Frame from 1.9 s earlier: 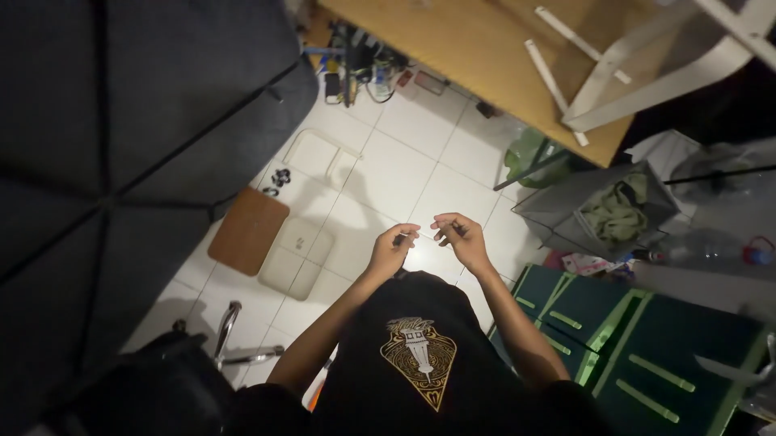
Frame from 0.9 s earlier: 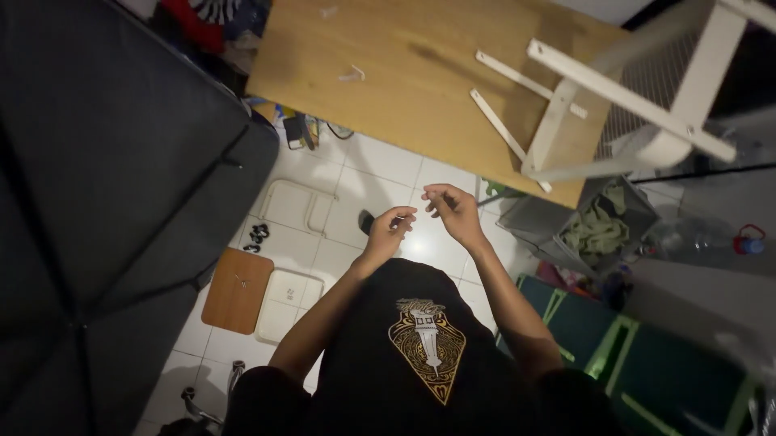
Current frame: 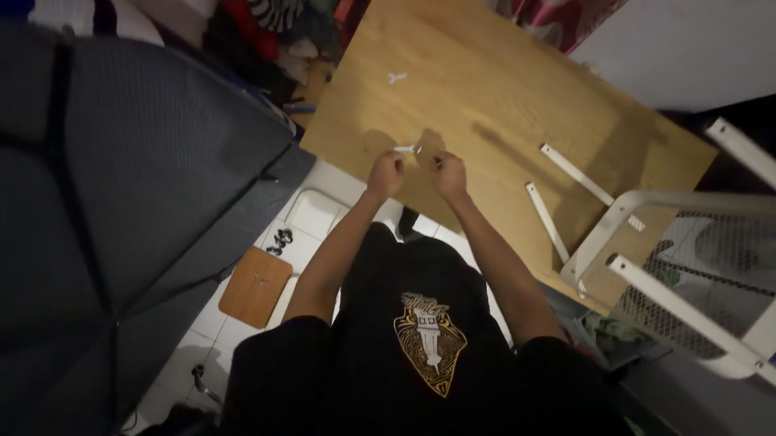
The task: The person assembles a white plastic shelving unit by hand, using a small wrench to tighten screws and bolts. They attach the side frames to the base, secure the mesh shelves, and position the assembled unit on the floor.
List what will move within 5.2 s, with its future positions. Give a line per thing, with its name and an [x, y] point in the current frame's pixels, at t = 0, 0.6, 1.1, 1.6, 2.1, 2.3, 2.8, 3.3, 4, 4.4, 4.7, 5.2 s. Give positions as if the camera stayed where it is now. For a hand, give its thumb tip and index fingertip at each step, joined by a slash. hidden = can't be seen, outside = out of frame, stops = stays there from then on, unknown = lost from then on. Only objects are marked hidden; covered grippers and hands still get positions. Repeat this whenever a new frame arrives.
white shelving unit with mesh basket and legs: [685, 266] [685, 266] [685, 266] [685, 266] [685, 266] [685, 266] [685, 266] [685, 266] [685, 266] [685, 266] [677, 280] [675, 266]
small flat silver wrench: [404, 149] [404, 149] [404, 149] [404, 149] [404, 149] [393, 184] [392, 186] [441, 178] [529, 291] [638, 373] [691, 414] [692, 379]
small metal hex key: [418, 149] [407, 138] [422, 159] [437, 181] [438, 202] [438, 205] [432, 199] [452, 198] [513, 296] [644, 407] [653, 391] [620, 357]
left hand: [400, 164]/[404, 159] [397, 145]/[406, 135] [398, 143]/[404, 139] [404, 152]/[410, 142] [405, 180]/[413, 172] [388, 198]/[401, 185] [378, 199]/[389, 194] [441, 186]/[441, 184] [513, 284]/[510, 283] [600, 338]/[598, 336] [646, 373]/[648, 368] [639, 337]/[638, 332]
right hand: [429, 159]/[431, 157] [407, 138]/[407, 138] [402, 153]/[416, 149] [428, 175]/[435, 178] [426, 198]/[433, 198] [428, 202]/[434, 200] [423, 197]/[429, 200] [449, 197]/[443, 202] [513, 301]/[518, 297] [643, 412]/[643, 412] [657, 400]/[655, 400] [627, 371]/[625, 370]

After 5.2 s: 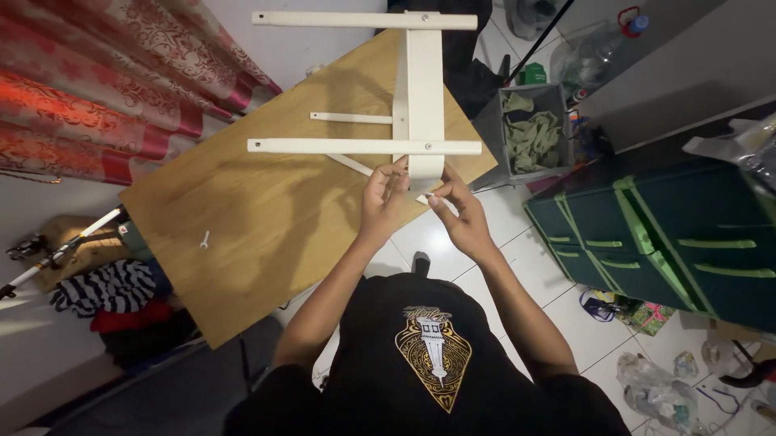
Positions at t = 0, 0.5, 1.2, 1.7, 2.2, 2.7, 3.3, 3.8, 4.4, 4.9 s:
white shelving unit with mesh basket and legs: [420, 97] [406, 111] [402, 111] [401, 108] [403, 102] [402, 104] [402, 110] [414, 115] stops
small flat silver wrench: [395, 179] [367, 183] [367, 180] [374, 173] [369, 169] hidden hidden hidden hidden hidden
small metal hex key: [430, 195] [434, 198] [402, 162] [403, 162] [399, 159] [402, 158] [403, 167] [412, 175] [413, 182] [406, 184]
left hand: [406, 178]/[406, 175] [372, 183]/[376, 180] [371, 172]/[381, 165] [390, 176]/[384, 150] [390, 162]/[379, 147] [388, 163]/[384, 147] [391, 168]/[386, 152] [397, 176]/[403, 166] [400, 183]/[400, 173] [397, 182]/[405, 175]
right hand: [433, 200]/[434, 200] [433, 205]/[433, 195] [409, 170]/[409, 159] [412, 167]/[409, 158] [403, 167]/[406, 162] [426, 173]/[403, 158] [433, 164]/[402, 158] [431, 176]/[410, 173] [439, 185]/[418, 174] [408, 186]/[424, 191]

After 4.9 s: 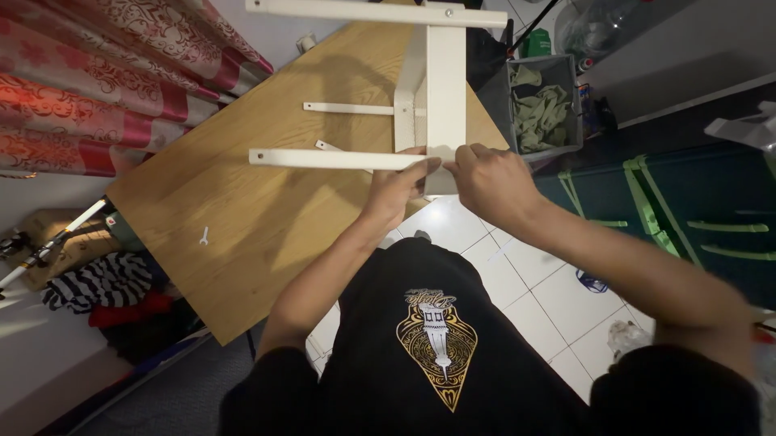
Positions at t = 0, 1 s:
left hand: [434, 162]/[440, 154] [421, 167]/[429, 177]

